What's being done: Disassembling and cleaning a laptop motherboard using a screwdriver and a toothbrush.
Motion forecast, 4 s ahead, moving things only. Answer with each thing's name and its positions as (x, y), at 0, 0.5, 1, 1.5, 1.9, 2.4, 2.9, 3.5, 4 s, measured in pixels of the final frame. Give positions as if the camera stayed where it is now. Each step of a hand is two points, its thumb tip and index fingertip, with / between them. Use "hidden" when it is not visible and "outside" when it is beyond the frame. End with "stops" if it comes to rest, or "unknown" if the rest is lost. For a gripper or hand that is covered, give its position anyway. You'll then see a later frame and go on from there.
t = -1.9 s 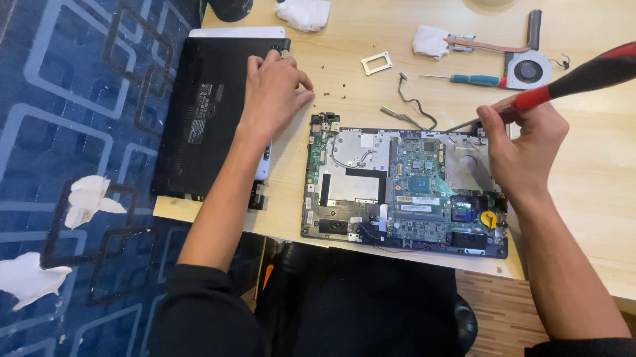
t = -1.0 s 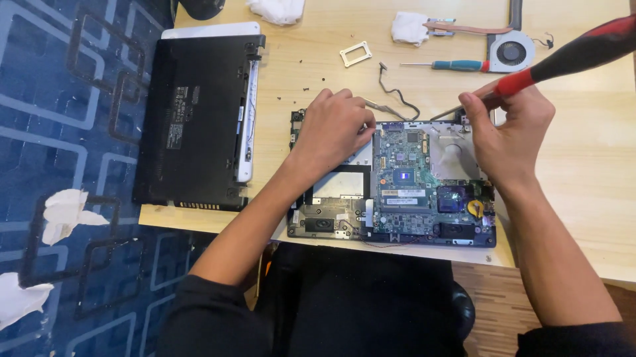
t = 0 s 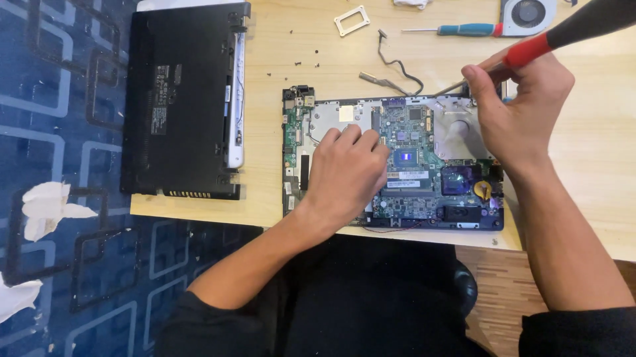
large red and black screwdriver: (552, 40) (550, 40) (553, 42) (476, 98) (465, 103) (429, 112) (434, 138) (447, 127) (439, 158)
left hand: (376, 161)/(376, 158) (371, 160)/(379, 164) (369, 180)/(369, 197) (378, 161)/(381, 165) (383, 163)/(382, 162) (394, 171)/(396, 154) (392, 167)/(400, 144) (391, 170)/(396, 139) (387, 160)/(387, 165)
right hand: (467, 59)/(473, 72) (467, 57)/(475, 70) (464, 65)/(471, 78) (397, 151)/(406, 148) (389, 153)/(403, 148) (376, 157)/(401, 150) (384, 163)/(398, 159) (386, 165)/(406, 149) (393, 169)/(384, 170)

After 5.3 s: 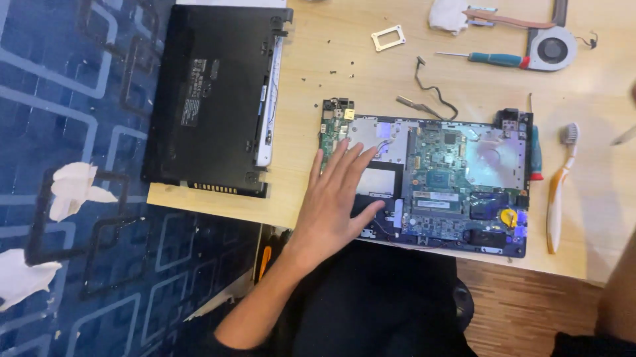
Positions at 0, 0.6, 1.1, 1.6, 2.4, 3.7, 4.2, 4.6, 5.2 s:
large red and black screwdriver: hidden hidden (617, 108) outside (625, 118) (628, 127) stops
tiny black screw: (329, 41) (329, 41) (329, 35) (366, 55) hidden hidden hidden hidden hidden
left hand: (385, 204)/(373, 148) (312, 115)/(314, 96) (330, 36)/(324, 36) (361, 58)/(366, 62) (454, 178)/(449, 172) (485, 178)/(479, 171) (487, 179)/(477, 174) (486, 177)/(475, 175) (481, 170)/(472, 171)

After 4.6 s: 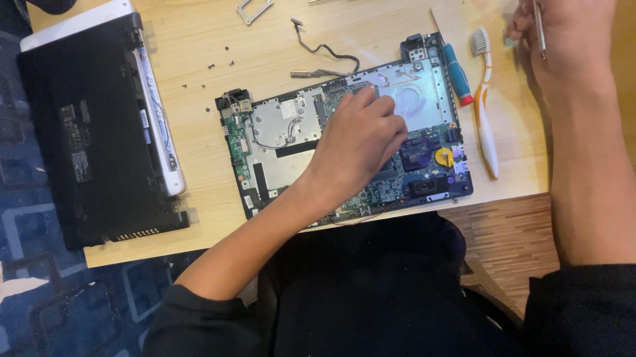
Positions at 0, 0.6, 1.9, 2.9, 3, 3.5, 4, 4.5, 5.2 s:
large red and black screwdriver: (540, 28) (539, 30) (527, 107) (525, 131) (523, 131) (515, 118) (510, 96) (505, 81) (506, 98)
left hand: (405, 136)/(394, 137) (397, 131)/(388, 135) (402, 139)/(394, 141) (403, 143)/(404, 137) (401, 140)/(404, 137) (403, 143)/(405, 138) (404, 140)/(403, 137) (407, 130)/(413, 127) (429, 139)/(417, 136)
right hand: outside outside/(537, 8) (431, 123)/(438, 128) (435, 131)/(443, 133) (433, 131)/(441, 132) (427, 123)/(435, 132) (420, 118)/(430, 123) (415, 122)/(431, 118) (407, 130)/(425, 125)

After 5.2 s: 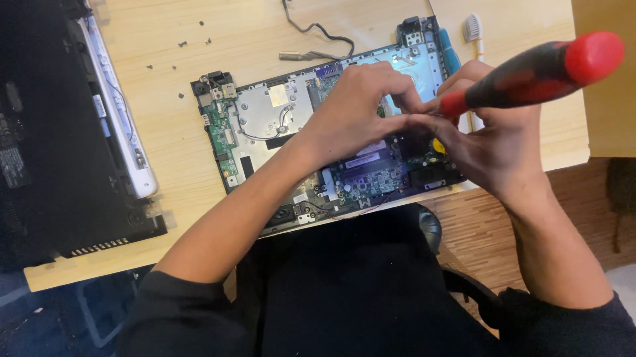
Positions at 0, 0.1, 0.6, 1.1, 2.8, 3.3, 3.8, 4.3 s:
large red and black screwdriver: (517, 83) (525, 77) (515, 57) (515, 76) (529, 76) (547, 81) outside outside
left hand: (435, 126)/(420, 124) (421, 121)/(423, 119) (419, 116)/(416, 119) (419, 123)/(426, 120) (145, 72)/(144, 62) (173, 70)/(165, 71) (389, 129)/(385, 128) (456, 114)/(445, 118)
right hand: (412, 117)/(431, 112) (407, 114)/(434, 109) (410, 117)/(420, 108) (421, 123)/(420, 104) (554, 83)/(539, 93) (553, 85)/(556, 83) (560, 79)/(565, 85) (563, 77)/(567, 86)

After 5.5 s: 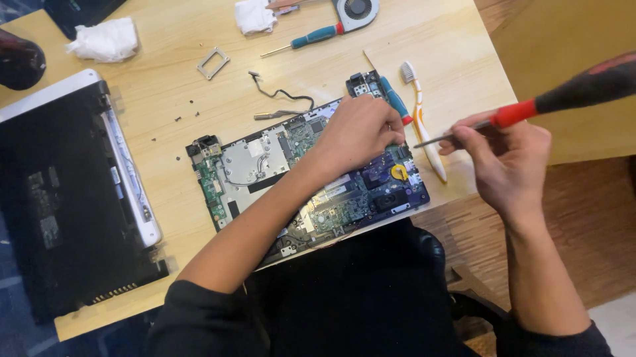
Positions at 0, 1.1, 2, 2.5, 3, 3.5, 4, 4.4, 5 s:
large red and black screwdriver: (542, 104) (485, 95) (474, 97) (460, 90) (478, 88) (489, 126) (490, 129) (490, 128) (501, 142)
left hand: (406, 137)/(402, 142) (421, 141)/(414, 139) (422, 137)/(419, 136) (424, 142)/(410, 144) (380, 140)/(388, 94) (148, 146)/(148, 135) (171, 131)/(170, 131) (195, 118)/(191, 118) (190, 114)/(190, 120)
right hand: (454, 125)/(457, 125) (403, 135)/(416, 119) (402, 139)/(416, 127) (405, 133)/(415, 125) (457, 99)/(463, 110) (502, 102)/(500, 107) (503, 104)/(499, 109) (504, 103)/(497, 108) (520, 110)/(517, 108)

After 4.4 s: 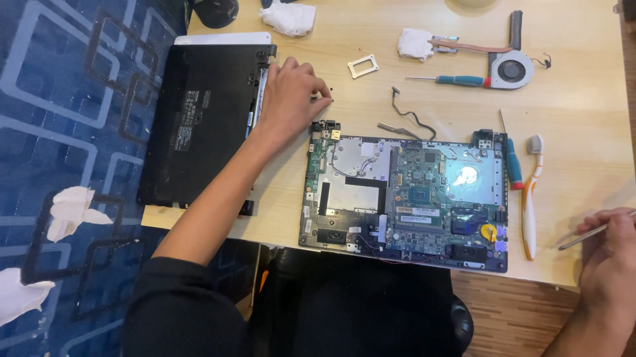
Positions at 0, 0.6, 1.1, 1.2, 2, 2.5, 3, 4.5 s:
large red and black screwdriver: (591, 233) (605, 250) outside outside (541, 238) (506, 224) (476, 232) outside
left hand: (332, 100)/(328, 99) (328, 95)/(325, 100) (550, 223)/(547, 238) (578, 247)/(573, 264) (512, 193)/(510, 199) (473, 176)/(481, 191) (449, 183)/(475, 202) (540, 279)/(531, 272)
right hand: (620, 216)/(609, 218) outside (539, 263)/(559, 252) (558, 259)/(576, 262) (518, 262)/(521, 259) (511, 255)/(518, 264) (505, 267)/(509, 269) (576, 251)/(559, 259)

